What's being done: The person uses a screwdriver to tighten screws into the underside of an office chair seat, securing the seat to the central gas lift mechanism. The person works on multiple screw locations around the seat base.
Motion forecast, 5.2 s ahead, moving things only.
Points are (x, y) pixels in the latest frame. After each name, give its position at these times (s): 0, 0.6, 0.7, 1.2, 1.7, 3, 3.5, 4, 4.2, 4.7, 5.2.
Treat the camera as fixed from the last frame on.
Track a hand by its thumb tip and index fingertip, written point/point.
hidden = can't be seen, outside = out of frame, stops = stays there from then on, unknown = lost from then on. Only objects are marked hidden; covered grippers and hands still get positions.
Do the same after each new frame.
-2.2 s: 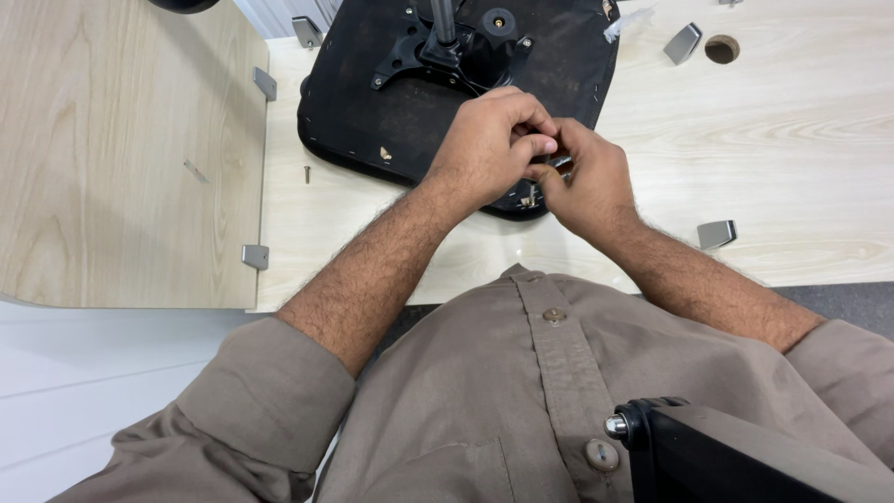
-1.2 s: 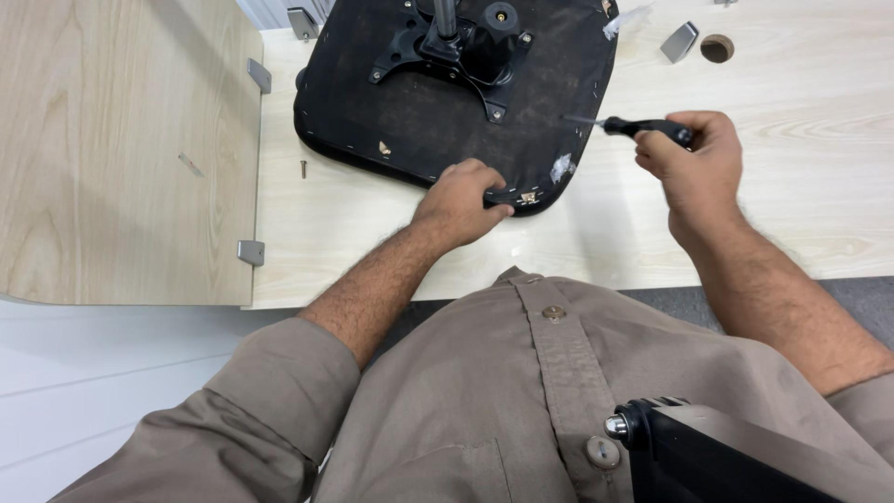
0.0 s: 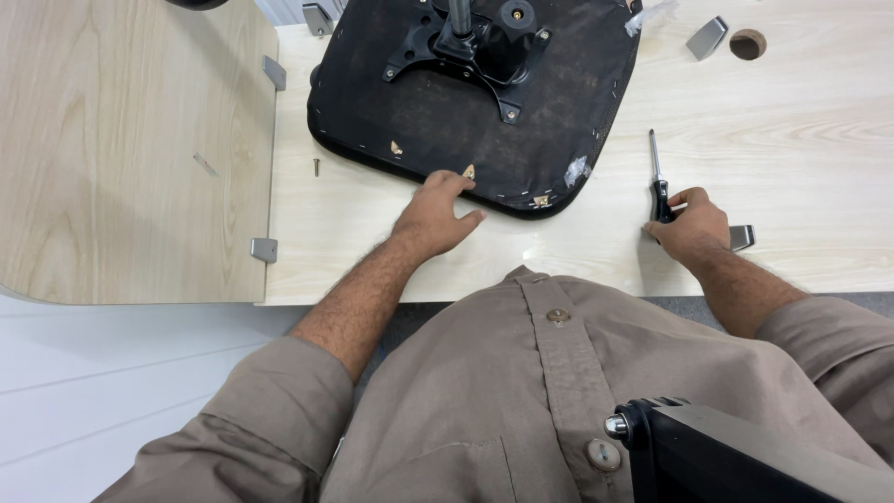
black-handled screwdriver: (659, 187) (643, 206) stops
black office chair: (475, 60) (475, 60) (475, 60) (475, 60) (461, 58) (454, 120) (467, 115) (468, 109) (459, 110) stops
left hand: (480, 217)/(468, 186) (323, 64)/(284, 46) (372, 100)/(342, 86) (461, 207)/(413, 205) (488, 192)/(465, 203) (466, 248)/(420, 248) (471, 249)/(433, 244) (453, 244)/(422, 233) (436, 242)/(406, 231) (399, 230)/(372, 214) (371, 224)/(357, 202)
right hand: (649, 228)/(678, 209) (601, 80)/(628, 54) (585, 98)/(605, 84) (530, 86)/(541, 19) (506, 60)/outside (493, 132)/(526, 115) (764, 13)/(680, 35) (612, 63)/(634, 56) (598, 121)/(632, 93) (588, 157)/(630, 138) (575, 192)/(634, 170)

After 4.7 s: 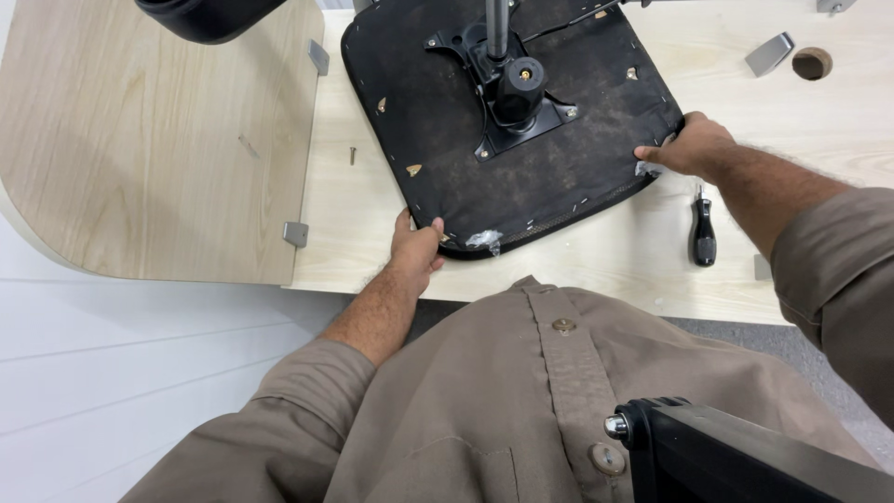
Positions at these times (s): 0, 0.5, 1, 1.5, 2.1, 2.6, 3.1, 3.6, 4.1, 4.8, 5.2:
black-handled screwdriver: (701, 214) (701, 214) (701, 214) (701, 214) (701, 214) (701, 214) (701, 214) (701, 214) (690, 199) (654, 154) (605, 157)
black office chair: (508, 101) (508, 106) (507, 113) (516, 128) (511, 128) (511, 103) (516, 104) (526, 105) (529, 105) (533, 114) (533, 114)
left hand: (441, 224)/(415, 207) (414, 217)/(401, 195) (390, 208)/(382, 187) (270, 47)/(176, 11) (267, 77)/(222, 52) (436, 225)/(388, 221) (431, 226)/(382, 210) (435, 226)/(389, 210) (436, 228)/(382, 214) (434, 232)/(380, 218) (438, 235)/(383, 222)
right hand: (637, 156)/(682, 137) (622, 192)/(685, 171) (603, 223)/(668, 210) (605, 145)/(632, 143) (846, 50)/(822, 4) outside (545, 16)/(581, 3) (583, 3)/outside (674, 211)/(710, 228) (644, 193)/(667, 187) (597, 191)/(625, 176)

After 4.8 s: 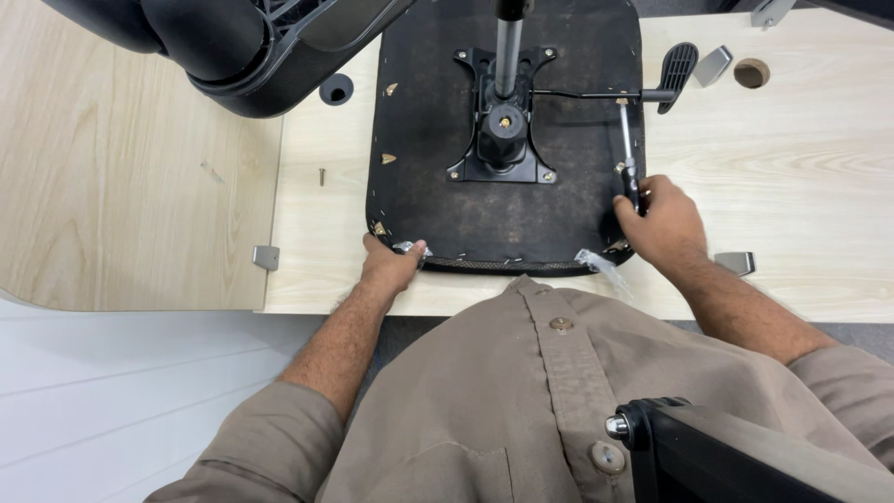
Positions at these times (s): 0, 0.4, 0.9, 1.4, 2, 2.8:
black-handled screwdriver: (629, 166) (582, 170) (596, 176) stops
left hand: (420, 247)/(366, 235) (424, 250)/(368, 239) (442, 220)/(389, 168) (506, 200)/(443, 68) (534, 242)/(480, 101) (534, 268)/(480, 128)
right hand: (621, 202)/(642, 196) (576, 202)/(602, 187) (569, 183)/(617, 128) (578, 186)/(668, 57) (575, 213)/(668, 72) (650, 259)/(686, 160)

